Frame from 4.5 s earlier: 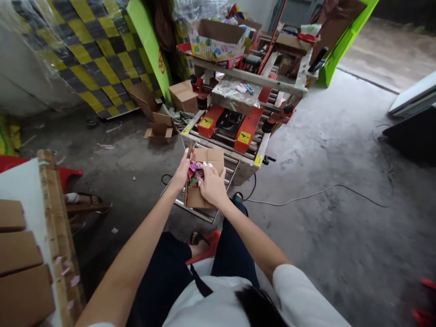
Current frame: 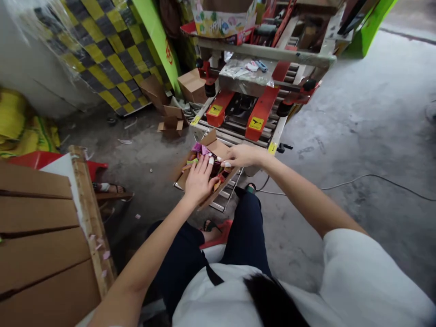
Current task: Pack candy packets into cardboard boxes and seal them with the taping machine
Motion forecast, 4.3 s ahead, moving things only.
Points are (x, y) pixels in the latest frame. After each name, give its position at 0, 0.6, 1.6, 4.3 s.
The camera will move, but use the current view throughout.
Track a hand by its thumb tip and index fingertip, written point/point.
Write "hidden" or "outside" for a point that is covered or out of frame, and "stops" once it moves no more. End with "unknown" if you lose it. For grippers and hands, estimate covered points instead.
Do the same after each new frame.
cardboard box of candy packets: (206, 169) (207, 166) (215, 165) hidden
left hand: (218, 176)/(212, 159) (210, 168)/(207, 152) (209, 154)/(211, 147) (201, 180)/(188, 163)
right hand: (219, 161)/(225, 162) (222, 141)/(222, 135) (209, 168)/(208, 155) (240, 153)/(233, 141)

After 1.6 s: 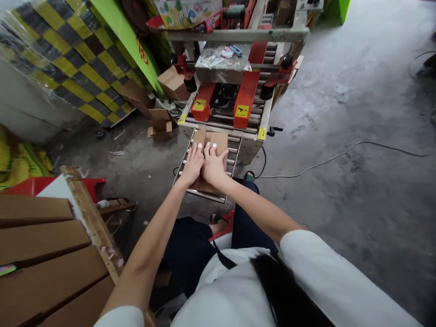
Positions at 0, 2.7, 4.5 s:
left hand: (200, 151)/(201, 143) (196, 178)/(181, 163) (210, 158)/(208, 149)
right hand: (203, 165)/(199, 152) (228, 144)/(221, 134) (218, 159)/(217, 142)

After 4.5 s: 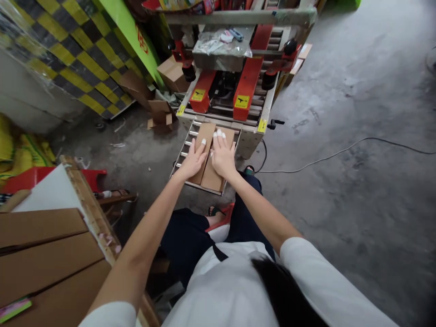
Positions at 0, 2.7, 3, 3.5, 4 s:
cardboard box of candy packets: hidden (194, 167) (192, 165) (202, 162) (203, 163)
left hand: (206, 148)/(204, 139) (195, 175)/(187, 157) (201, 168)/(204, 156) (213, 167)/(205, 149) (176, 159)/(170, 142)
right hand: (214, 148)/(214, 131) (213, 155)/(210, 154) (202, 142)/(207, 145) (221, 142)/(219, 127) (209, 160)/(211, 143)

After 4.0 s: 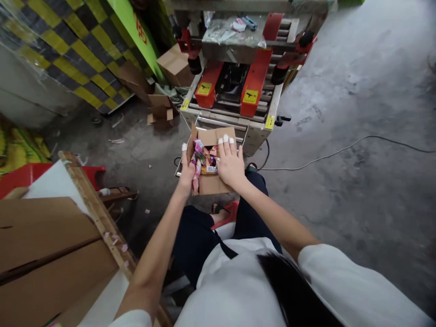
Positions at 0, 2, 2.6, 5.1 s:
cardboard box of candy packets: (212, 161) (217, 157) (219, 159) (222, 157)
pink and orange candy packet: hidden hidden (207, 203) (144, 162)
left hand: (187, 157)/(179, 139) (187, 166)/(188, 153) (188, 207)/(184, 201) (149, 161)/(149, 163)
right hand: (218, 157)/(219, 140) (206, 187)/(203, 181) (209, 179)/(210, 154) (216, 168)/(212, 152)

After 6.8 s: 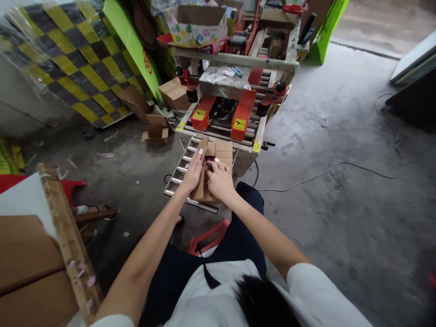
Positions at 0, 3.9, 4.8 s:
right hand: (207, 176)/(205, 172) (236, 147)/(233, 148) (210, 161)/(208, 162)

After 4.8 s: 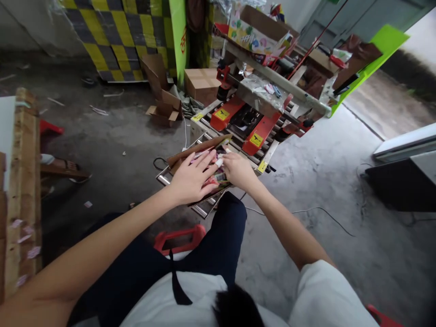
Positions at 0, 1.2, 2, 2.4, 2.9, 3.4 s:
cardboard box of candy packets: (203, 170) (206, 170) (206, 167) (208, 169) (209, 170) (213, 167)
left hand: (215, 183)/(217, 162) (215, 174)/(216, 164) (216, 168)/(199, 141) (211, 167)/(197, 142) (208, 169)/(206, 168) (211, 168)/(213, 155)
right hand: (224, 164)/(219, 164) (216, 147)/(214, 149) (217, 153)/(217, 142) (205, 157)/(200, 159) (219, 175)/(232, 163) (220, 160)/(226, 147)

